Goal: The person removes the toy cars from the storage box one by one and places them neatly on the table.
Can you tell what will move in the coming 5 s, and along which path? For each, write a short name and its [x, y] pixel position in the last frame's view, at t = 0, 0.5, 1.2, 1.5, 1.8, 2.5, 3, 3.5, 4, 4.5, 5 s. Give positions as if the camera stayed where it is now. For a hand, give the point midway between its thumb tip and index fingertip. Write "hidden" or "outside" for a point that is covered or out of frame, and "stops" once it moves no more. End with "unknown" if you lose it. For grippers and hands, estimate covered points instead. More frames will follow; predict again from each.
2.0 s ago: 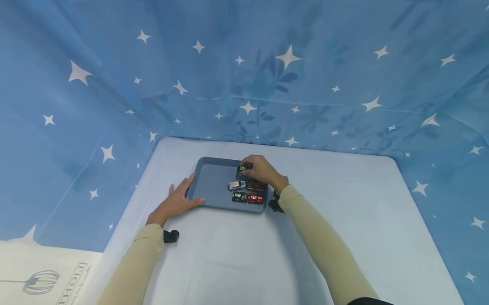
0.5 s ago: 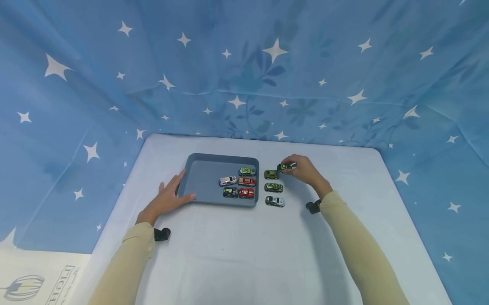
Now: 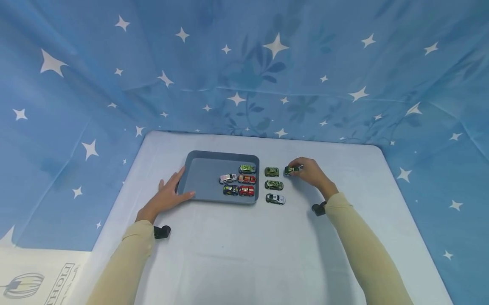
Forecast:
right hand: [293, 170] [295, 173] [292, 167] [291, 161] [283, 157] [257, 155] [241, 158] [228, 161] [226, 172] [226, 178] [224, 178]

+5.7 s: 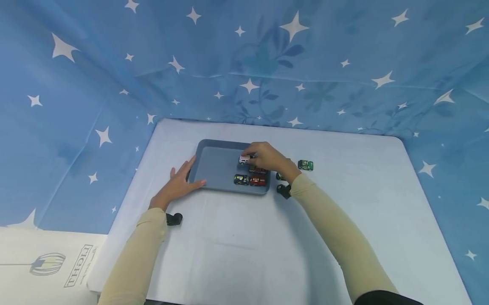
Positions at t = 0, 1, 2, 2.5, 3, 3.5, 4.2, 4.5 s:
white toy car with pink markings: [248, 159] [287, 162] [311, 175] stops
right hand: [247, 160] [289, 162] [314, 176] [312, 177] [312, 177] [310, 170] [300, 162] [289, 159]

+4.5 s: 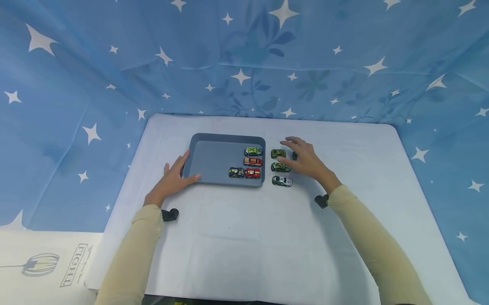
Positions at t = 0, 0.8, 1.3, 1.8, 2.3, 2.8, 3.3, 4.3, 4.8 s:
black and yellow toy car: [237, 172] [237, 172] [237, 172] [236, 171] [236, 172] [235, 171] [241, 163] [275, 156] [293, 164]
right hand: [283, 151] [250, 153] [236, 163] [235, 173] [235, 173] [234, 171] [240, 163] [276, 158] [296, 165]

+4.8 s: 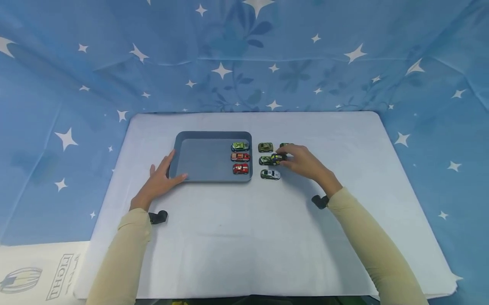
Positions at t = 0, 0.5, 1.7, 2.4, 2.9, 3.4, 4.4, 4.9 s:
black and yellow toy car: [279, 158] [291, 163] [292, 174] stops
right hand: [282, 158] [295, 165] [296, 173] [295, 172] [296, 161] [292, 157] [276, 146] [265, 139]

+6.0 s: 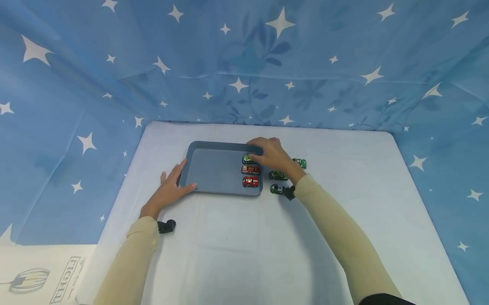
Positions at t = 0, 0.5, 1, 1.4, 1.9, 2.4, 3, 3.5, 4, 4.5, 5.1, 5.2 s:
lime green toy car: [251, 159] [250, 158] [249, 159] [247, 158] [252, 151] [267, 149] [287, 152] [304, 155] [316, 159] [324, 163] stops
right hand: [252, 151] [251, 156] [251, 159] [248, 159] [253, 152] [269, 149] [289, 153] [307, 156] [320, 160] [328, 163] stops

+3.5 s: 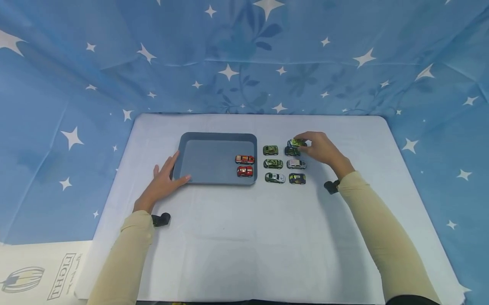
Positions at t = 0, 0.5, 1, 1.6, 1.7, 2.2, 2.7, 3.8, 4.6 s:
lime green toy car: [297, 143] [310, 147] [318, 150] stops
right hand: [301, 145] [313, 148] [322, 151] [322, 154] [322, 153] [318, 148] [312, 140] [262, 144] [246, 154]

